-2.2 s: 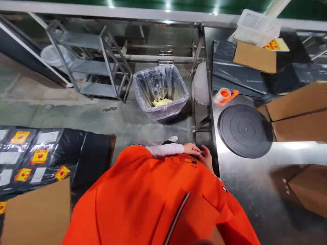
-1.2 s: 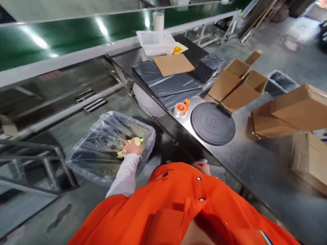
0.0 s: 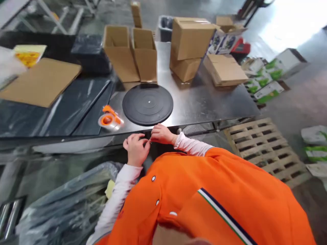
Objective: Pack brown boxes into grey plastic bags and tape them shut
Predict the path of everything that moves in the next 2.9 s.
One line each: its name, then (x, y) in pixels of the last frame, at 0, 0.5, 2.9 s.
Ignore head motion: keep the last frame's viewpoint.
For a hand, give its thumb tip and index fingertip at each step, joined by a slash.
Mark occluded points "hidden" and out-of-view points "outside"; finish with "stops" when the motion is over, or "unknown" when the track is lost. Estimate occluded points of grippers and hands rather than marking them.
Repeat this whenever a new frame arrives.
closed brown box: (192, 38) (192, 38) (168, 100)
left hand: (148, 140)/(149, 143) (177, 126)/(177, 129) (118, 115)/(108, 115)
right hand: (148, 141)/(153, 139) (177, 127)/(182, 127) (176, 103)/(176, 90)

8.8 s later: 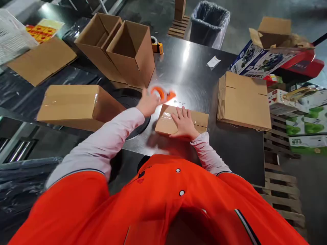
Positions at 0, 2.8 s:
orange tape dispenser: (161, 95) (143, 94)
closed brown box: (181, 124) (180, 108)
left hand: (153, 97)/(160, 91) (148, 104)/(151, 95)
right hand: (169, 137)/(171, 114) (163, 109)/(169, 99)

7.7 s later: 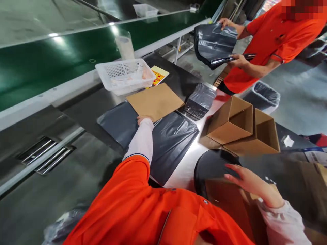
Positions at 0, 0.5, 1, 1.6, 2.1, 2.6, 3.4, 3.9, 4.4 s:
flattened cardboard box: (155, 101) (146, 108) (83, 110) (69, 113) (130, 110) (130, 114) (134, 116) stops
grey plastic bag: hidden hidden hidden hidden (174, 124) (174, 124) (178, 126) (194, 127) (213, 188)
left hand: (153, 117)/(142, 112) (139, 124)/(135, 119) (88, 165)/(80, 162) (96, 164)/(90, 164) (127, 137)/(122, 134) (123, 133)/(116, 132) (180, 145)/(181, 145) (184, 104)/(182, 106) (190, 189)/(182, 170)
right hand: (224, 174)/(222, 166) (223, 169)/(221, 164) (221, 171)/(220, 166) (218, 171)/(219, 165) (216, 170)/(216, 160) (225, 178)/(225, 167) (238, 198)/(234, 182) (193, 149)/(191, 125) (221, 187)/(214, 173)

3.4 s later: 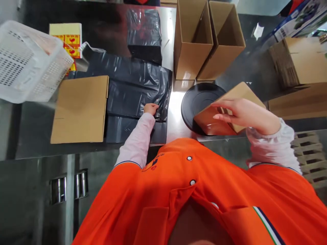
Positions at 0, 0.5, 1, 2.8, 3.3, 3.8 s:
flattened cardboard box: (81, 110) (81, 110) (81, 110) hidden hidden (73, 104)
grey plastic bag: (138, 88) (136, 75) (186, 122) hidden hidden (85, 193)
bundle of grey plastic bags: (135, 92) (135, 92) (135, 92) (78, 96) (117, 96) (141, 100)
left hand: (158, 106)/(158, 106) (74, 41)/(81, 49) (172, 135)/(157, 125) unknown
right hand: (214, 115)/(210, 105) (161, 101)/(139, 76) (193, 116)/(183, 108) (90, 58)/(86, 61) (156, 87)/(154, 87) (161, 92)/(155, 93)

